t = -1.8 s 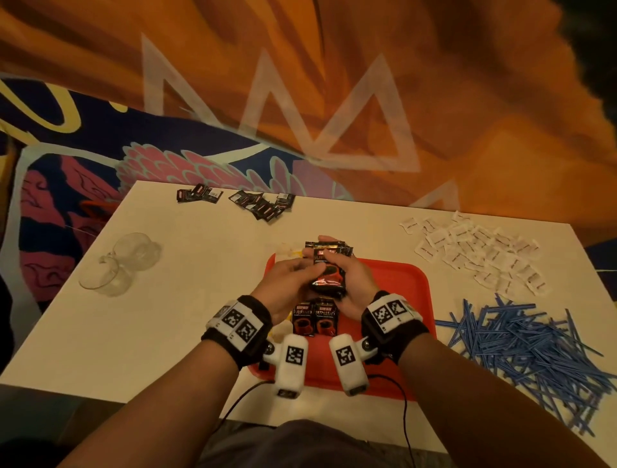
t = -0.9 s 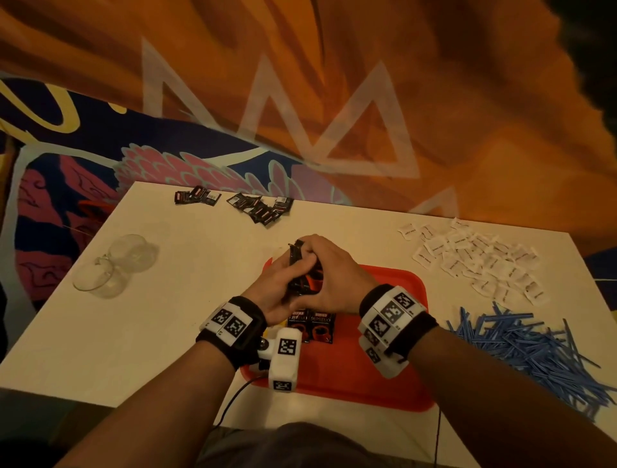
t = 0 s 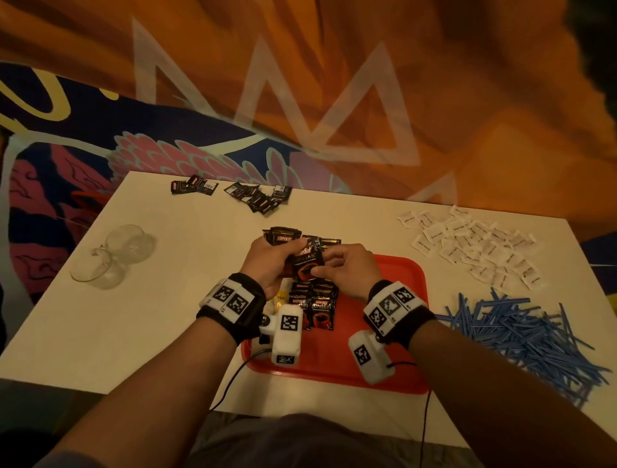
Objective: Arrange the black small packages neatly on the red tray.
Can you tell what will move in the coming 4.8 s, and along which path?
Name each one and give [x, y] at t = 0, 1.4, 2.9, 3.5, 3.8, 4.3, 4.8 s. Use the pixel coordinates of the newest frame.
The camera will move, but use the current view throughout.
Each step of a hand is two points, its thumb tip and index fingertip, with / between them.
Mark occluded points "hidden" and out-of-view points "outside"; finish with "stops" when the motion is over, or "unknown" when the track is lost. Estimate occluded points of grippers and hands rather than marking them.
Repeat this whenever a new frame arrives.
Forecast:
stack of black sachets: [292, 249] [238, 320] [285, 298] [289, 309] [291, 306] [291, 306] [278, 297]
left hand: [304, 243]/[303, 241] [249, 312]/[254, 311] [303, 291]/[299, 288] [298, 311]/[290, 305] [297, 308]/[290, 298] [300, 310]/[293, 299] [283, 292]/[286, 301]
right hand: [312, 271]/[315, 264] [305, 324]/[312, 324] [310, 321]/[312, 317] [325, 327]/[332, 325] [329, 327]/[336, 325] [329, 325]/[337, 323] [335, 316]/[343, 317]

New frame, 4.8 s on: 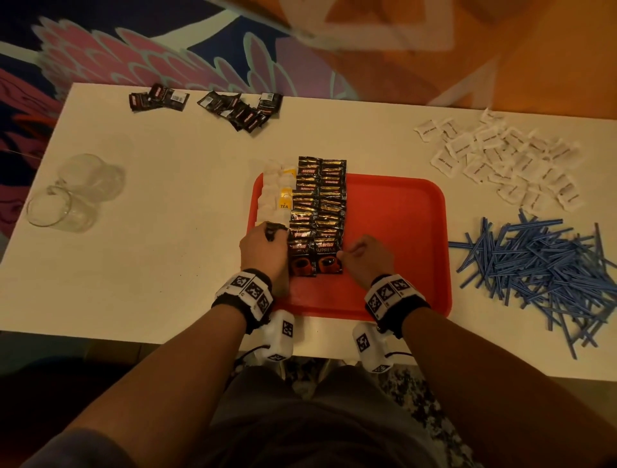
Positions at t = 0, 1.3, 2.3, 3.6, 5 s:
stack of black sachets: [275, 233] [250, 248] [241, 257] hidden hidden
left hand: [280, 227]/[284, 236] [257, 228]/[264, 236] [250, 245]/[252, 246] [293, 250]/[288, 251] [297, 261]/[294, 256]
right hand: [341, 250]/[350, 250] [308, 265]/[311, 260] [309, 271]/[317, 267] [337, 277]/[338, 272] [329, 266]/[343, 262]

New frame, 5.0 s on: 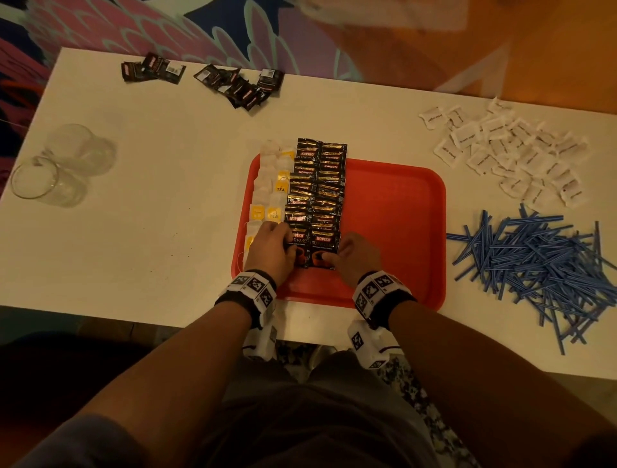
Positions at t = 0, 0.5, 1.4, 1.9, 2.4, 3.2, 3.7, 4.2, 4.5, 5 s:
bunch of black sachets: [238, 87] [238, 87] [232, 79] [199, 128] [162, 166] [182, 143] [160, 142] [153, 177] [162, 181] [270, 204]
black sachet: hidden hidden hidden [222, 124] [219, 149] stops
left hand: [291, 246]/[288, 241] [286, 223]/[281, 221] [257, 112]/[252, 72] [215, 150]/[226, 142] [167, 174]/[175, 173] [177, 139]/[187, 126] [186, 138]/[201, 123] [180, 159]/[202, 146] [194, 157]/[216, 150] [296, 184]/[308, 186]
right hand: [324, 253]/[338, 249] [327, 237]/[346, 238] [259, 202]/[267, 198] [228, 195]/[239, 192] [203, 188]/[210, 177] [196, 142]/[198, 126] [169, 148]/[202, 121] [162, 209]/[149, 145] [171, 214]/[157, 136] [264, 246]/[252, 147]

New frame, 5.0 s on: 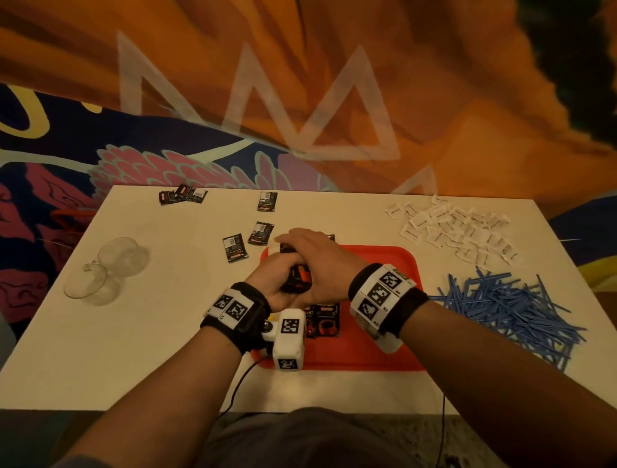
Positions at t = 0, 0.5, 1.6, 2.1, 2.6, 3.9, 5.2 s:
bunch of black sachets: [296, 273] [324, 258] [246, 315] [225, 332] [255, 318] [252, 322] [276, 320]
left hand: [309, 261]/[318, 261] [338, 245]/[336, 248] [256, 310]/[257, 304] [235, 326]/[238, 320] [269, 314]/[264, 307] [262, 311]/[263, 310] [294, 313]/[288, 310]
right hand: [291, 306]/[278, 239] [342, 274]/[344, 266] [319, 325]/[321, 323] [310, 330]/[318, 329] [306, 318]/[314, 321] [335, 331]/[338, 328] [323, 319]/[330, 320]

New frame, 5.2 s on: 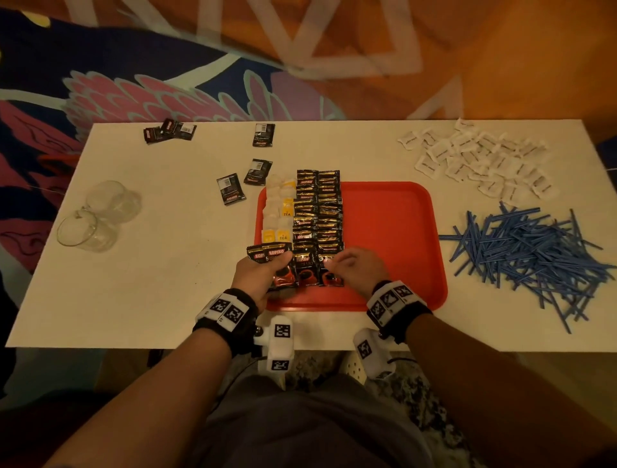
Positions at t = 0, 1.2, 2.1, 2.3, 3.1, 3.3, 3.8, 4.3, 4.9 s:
bunch of black sachets: [274, 263] [247, 279] [250, 277] [265, 270] [283, 247] [271, 255] [254, 275] [257, 276] [293, 264]
left hand: [292, 256]/[286, 253] [255, 265]/[257, 266] [263, 266]/[260, 263] [278, 258]/[276, 257] [301, 231]/[298, 231] [280, 238]/[284, 244] [267, 263]/[269, 264] [269, 262]/[272, 261] [300, 254]/[298, 248]
right hand: [324, 261]/[332, 263] [314, 286]/[318, 282] [318, 278]/[323, 279] [296, 276]/[303, 276] [314, 270]/[315, 264] [332, 273]/[334, 269] [338, 285]/[344, 283] [339, 285]/[348, 281] [300, 276]/[307, 272]

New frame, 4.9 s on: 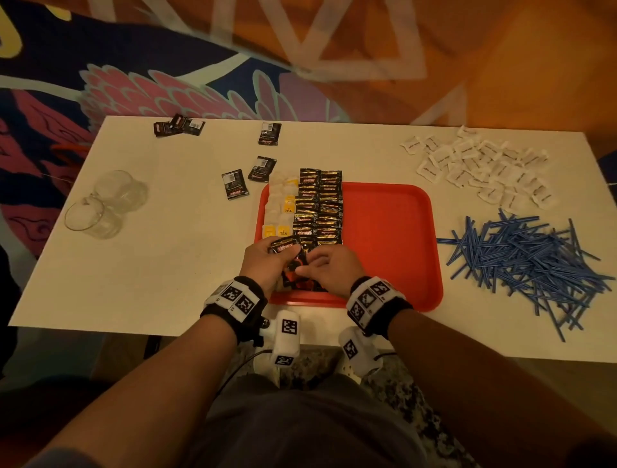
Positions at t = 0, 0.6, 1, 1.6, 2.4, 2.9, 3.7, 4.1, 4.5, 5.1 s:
bunch of black sachets: [290, 258] [292, 268] [304, 280] [303, 279] [305, 283] [305, 283] hidden hidden hidden hidden
small pile of black sachets: [179, 126] [179, 126] [179, 126] [179, 126] [179, 126] [179, 126] [175, 123] [194, 132] [190, 150] [173, 196]
black sachet: [269, 133] [269, 133] [269, 133] [269, 133] [269, 133] [269, 133] [269, 133] [263, 130] [230, 150] [213, 175]
black sachet: [262, 169] [262, 169] [262, 169] [262, 169] [262, 169] [262, 169] [262, 169] [273, 150] [250, 171] [221, 203]
black sachet: [235, 183] [235, 183] [235, 183] [235, 183] [235, 183] [235, 183] [229, 180] [239, 171] [224, 188] [208, 220]
left hand: [298, 248]/[296, 242] [279, 243]/[283, 246] [265, 272]/[270, 270] [300, 267]/[290, 268] [294, 264]/[282, 252] [254, 212]/[252, 193] [189, 149]/[189, 126] [210, 163]/[216, 143] [207, 186]/[214, 164] [180, 221]/[179, 205]
right hand: [297, 269]/[304, 266] [299, 282]/[302, 279] [309, 290]/[313, 292] [335, 277]/[348, 280] [339, 266]/[352, 265] [301, 240]/[309, 238] [227, 189]/[233, 172] [239, 179]/[243, 160] [223, 192]/[228, 171] [212, 216]/[216, 192]

